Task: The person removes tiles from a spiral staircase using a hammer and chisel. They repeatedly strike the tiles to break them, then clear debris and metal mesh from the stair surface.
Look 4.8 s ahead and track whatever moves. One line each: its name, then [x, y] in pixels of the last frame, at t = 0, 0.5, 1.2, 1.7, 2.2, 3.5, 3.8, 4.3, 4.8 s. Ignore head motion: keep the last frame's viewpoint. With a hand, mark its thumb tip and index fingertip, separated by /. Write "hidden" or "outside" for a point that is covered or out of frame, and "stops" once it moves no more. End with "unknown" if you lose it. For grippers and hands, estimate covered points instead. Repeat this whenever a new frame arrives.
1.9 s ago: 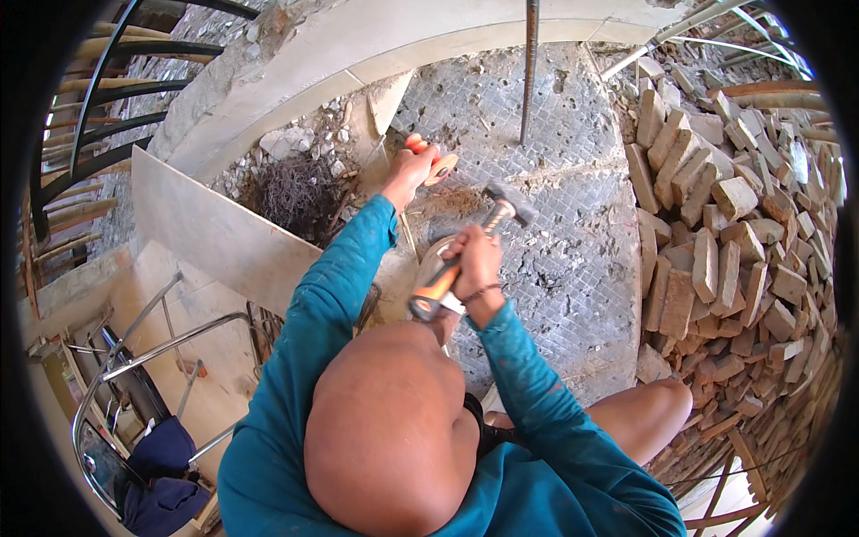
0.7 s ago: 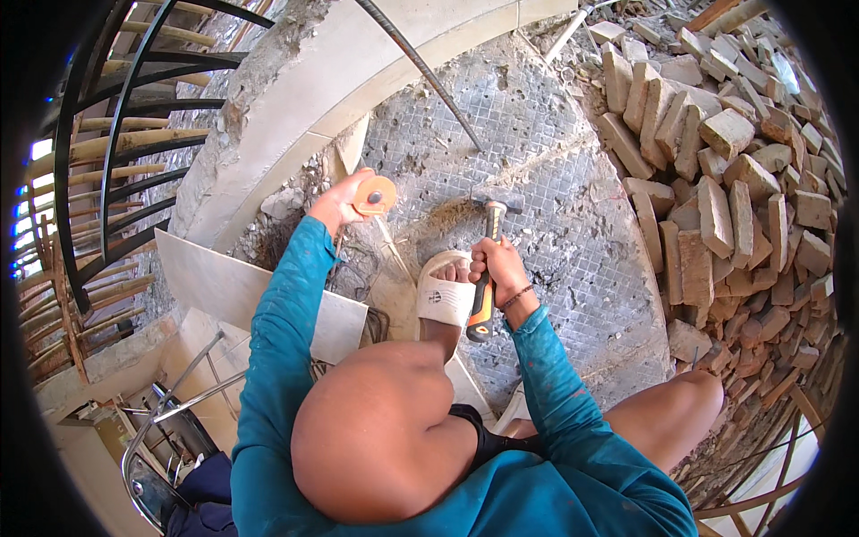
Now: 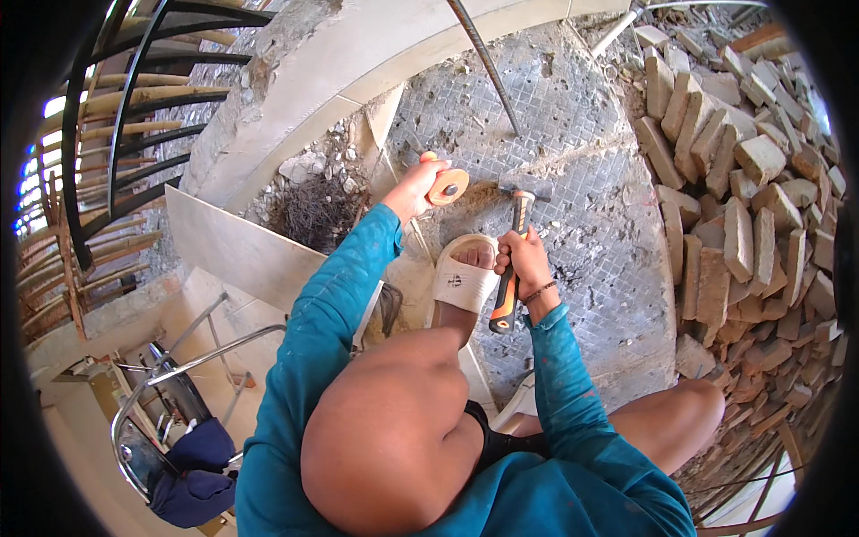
hammer with orange and black handle: [513, 254] [517, 254] [516, 252] [529, 251] [529, 252] [526, 262] [525, 258] [520, 270] [520, 270]
chisel with orange hand guard: [439, 179] [418, 168] [434, 176] [475, 191] stops
triangular tile fragment: [383, 114] [383, 114] [383, 114] [386, 112] [414, 115] [424, 167] [425, 172] [469, 205] [730, 259]
left hand: [448, 163]/[450, 167] [430, 155]/[426, 161] [443, 163]/[446, 167] [393, 131]/[386, 138] [405, 125]/[397, 130] [431, 154]/[425, 134] [427, 169]/[420, 151] [471, 202]/[460, 182] [472, 208]/[470, 199]
right hand: [503, 238]/[511, 235] [508, 239]/[515, 237] [505, 240]/[513, 239] [517, 244]/[527, 244] [517, 243]/[526, 243] [513, 249]/[521, 248] [519, 250]/[532, 246] [481, 241]/[493, 203] [703, 271]/[709, 268]

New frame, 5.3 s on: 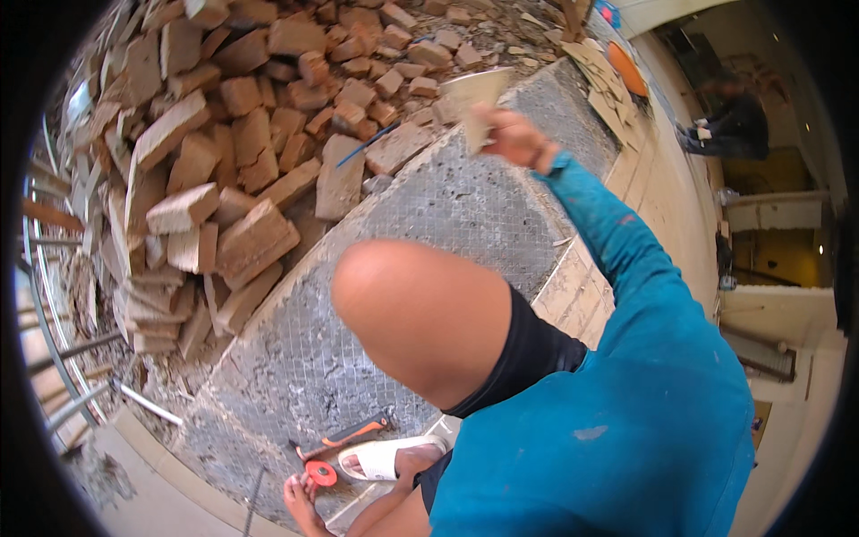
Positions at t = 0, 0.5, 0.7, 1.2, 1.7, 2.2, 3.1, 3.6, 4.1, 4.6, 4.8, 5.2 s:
large rectangular beige tile: hidden hidden hidden outside [446, 536] outside [564, 478] [552, 480] stops
left hand: [293, 479]/[297, 474] [314, 494]/[311, 491] [370, 536]/[371, 532] outside/[463, 536] outside outside [608, 458]/[614, 453] [598, 465]/[603, 459] stops
right hand: [486, 106]/[470, 108] [456, 198]/[449, 199] [375, 241]/[371, 243] [275, 346]/[267, 347] [364, 470]/[358, 469] [389, 516]/[386, 524] [400, 529]/outside [393, 533]/outside outside outside stops

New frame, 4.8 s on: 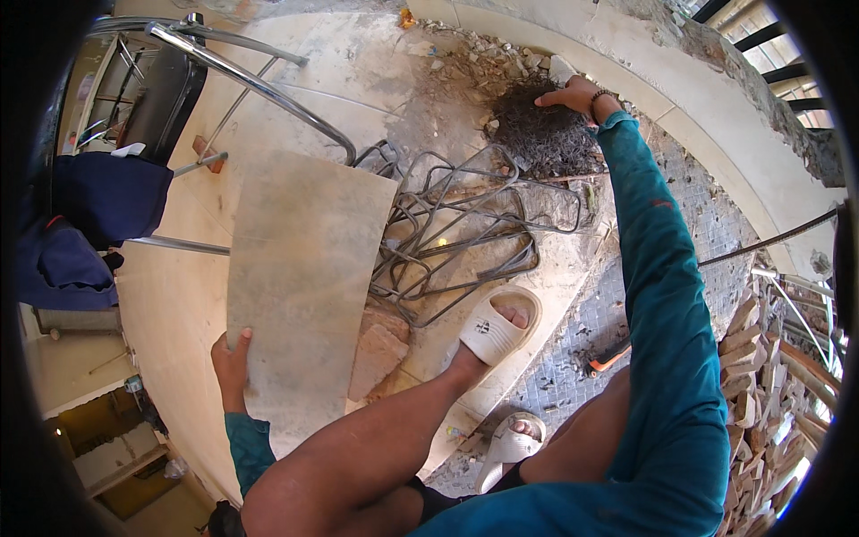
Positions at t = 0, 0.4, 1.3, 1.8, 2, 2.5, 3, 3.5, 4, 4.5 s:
large rectangular beige tile: [303, 286] [299, 286] [327, 261] [442, 258] [505, 281] [630, 342] [519, 318] [345, 253] [564, 298] [661, 248]
tangled bundle of dark wire: [545, 129] [542, 130] [612, 123] [771, 330] [781, 371] [758, 374] hidden hidden hidden hidden
left hand: [247, 330]/[243, 330] [246, 333]/[239, 331] [260, 282]/[251, 286] [474, 415]/[466, 393] [521, 412]/[515, 386] [597, 453]/[612, 405] [480, 438]/[502, 374] [278, 292]/[270, 276] [444, 300]/[409, 240] [550, 197]/[545, 171]
right hand: [537, 107]/[563, 79] [536, 107]/[559, 87] [643, 118]/[642, 109] [798, 347]/[801, 309] [801, 391]/[805, 376] [756, 399]/[759, 396] [838, 287]/[838, 281] [656, 172]/[651, 137] [679, 327]/[676, 234] [771, 328]/[779, 316]

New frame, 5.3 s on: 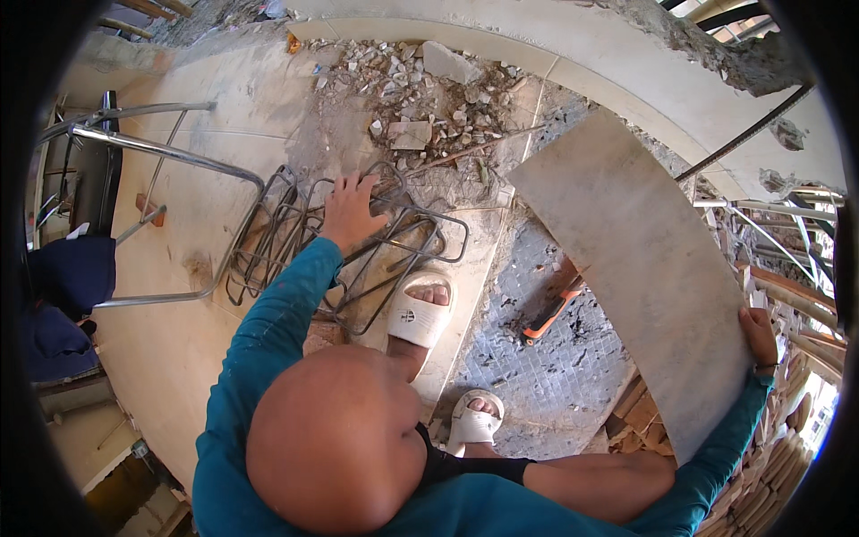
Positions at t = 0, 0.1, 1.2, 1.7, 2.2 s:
large rectangular beige tile: [644, 268] [645, 273] [606, 241] [612, 251] [582, 205]
bunch of bent steel rebar loops: [349, 251] [349, 250] [330, 273] [328, 258] [343, 261]
left hand: [384, 217]/[374, 183] [383, 215]/[374, 185] [326, 304]/[318, 277] [446, 284]/[439, 271] [435, 344]/[440, 330]
right hand: [743, 311]/[743, 317] [740, 312]/[740, 319] [706, 240]/[712, 254] [710, 263]/[718, 279] [688, 194]/[699, 210]

